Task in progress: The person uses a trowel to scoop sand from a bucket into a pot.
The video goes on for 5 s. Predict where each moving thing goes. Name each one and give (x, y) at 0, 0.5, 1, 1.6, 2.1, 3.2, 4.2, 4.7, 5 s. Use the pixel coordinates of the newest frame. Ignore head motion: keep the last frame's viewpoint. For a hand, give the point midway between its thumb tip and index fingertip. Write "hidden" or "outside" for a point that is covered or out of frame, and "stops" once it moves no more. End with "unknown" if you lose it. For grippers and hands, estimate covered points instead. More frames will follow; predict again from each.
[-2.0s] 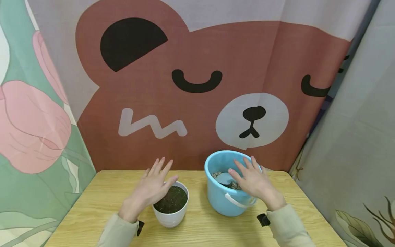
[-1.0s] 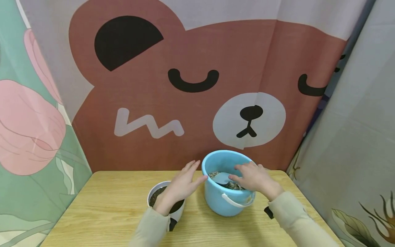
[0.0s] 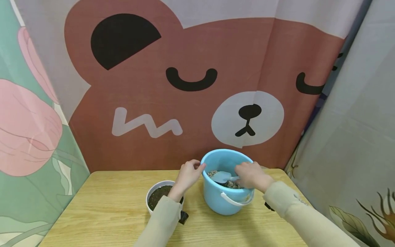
light blue plastic trowel: (227, 178) (229, 175) (231, 171) (232, 171) (229, 178) (231, 171) (236, 166) (236, 161) (234, 160)
left hand: (205, 164) (206, 165) (206, 166) (206, 166) (206, 166) (206, 165) (206, 165) (201, 161) (195, 163)
right hand: (240, 180) (244, 172) (246, 169) (243, 168) (240, 176) (245, 170) (252, 167) (252, 163) (249, 161)

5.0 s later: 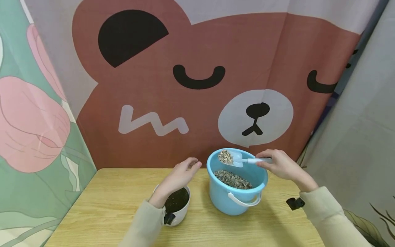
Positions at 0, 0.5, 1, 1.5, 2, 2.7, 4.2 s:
light blue plastic trowel: (241, 161) (232, 161) (215, 164) (196, 170) (186, 179) (183, 183) (182, 186)
left hand: (202, 162) (168, 175) (161, 191) (161, 196) (165, 198) stops
right hand: (257, 162) (248, 162) (231, 166) (211, 171) (201, 179) (196, 181) (194, 182)

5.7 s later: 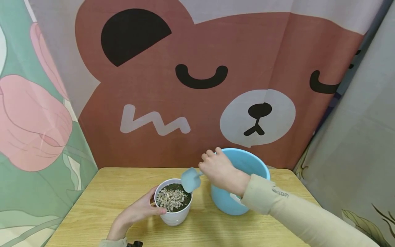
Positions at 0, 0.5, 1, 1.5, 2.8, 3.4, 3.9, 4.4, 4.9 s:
light blue plastic trowel: (195, 177) (197, 171) (219, 160) (243, 159) (245, 170) (244, 169) (236, 173) (236, 179) (240, 172)
left hand: (166, 198) (166, 198) (164, 194) (166, 180) (216, 165) stops
right hand: (209, 172) (215, 168) (235, 160) (260, 160) (260, 170) (256, 165) (248, 172) (247, 177) (255, 170)

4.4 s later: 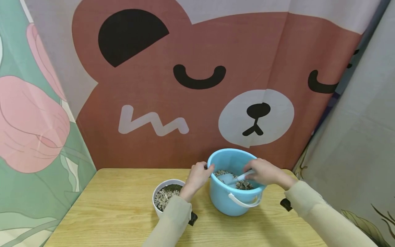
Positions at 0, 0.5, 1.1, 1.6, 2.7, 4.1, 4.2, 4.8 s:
light blue plastic trowel: (235, 179) (238, 172) (243, 167) (242, 165) (212, 167) (183, 187) (182, 188) (184, 190)
left hand: (215, 169) (215, 168) (215, 169) (215, 169) (167, 175) (166, 198) stops
right hand: (245, 177) (253, 171) (259, 169) (257, 168) (228, 170) (195, 187) (196, 189) (199, 191)

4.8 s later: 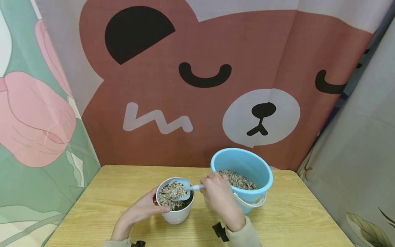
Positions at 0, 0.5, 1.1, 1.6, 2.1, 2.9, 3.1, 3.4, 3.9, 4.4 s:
light blue plastic trowel: (188, 189) (188, 189) (189, 183) (189, 179) (191, 177) (198, 167) (202, 165) (210, 161) (224, 156) (238, 159)
right hand: (202, 190) (203, 189) (205, 184) (205, 180) (206, 176) (213, 173) (218, 172) (226, 169) (241, 166) (255, 167)

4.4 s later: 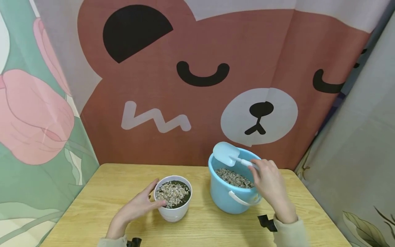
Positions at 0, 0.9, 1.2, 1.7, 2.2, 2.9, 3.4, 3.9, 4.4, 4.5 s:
light blue plastic trowel: (235, 158) (247, 171) (246, 173) (246, 172) (245, 170) (249, 172) (240, 180) (236, 178) (242, 169) (242, 168)
left hand: (163, 189) (193, 161) (208, 158) (216, 162) stops
right hand: (251, 165) (262, 171) (259, 171) (258, 170) (257, 166) (260, 167) (252, 177) (248, 176) (256, 170) (257, 169)

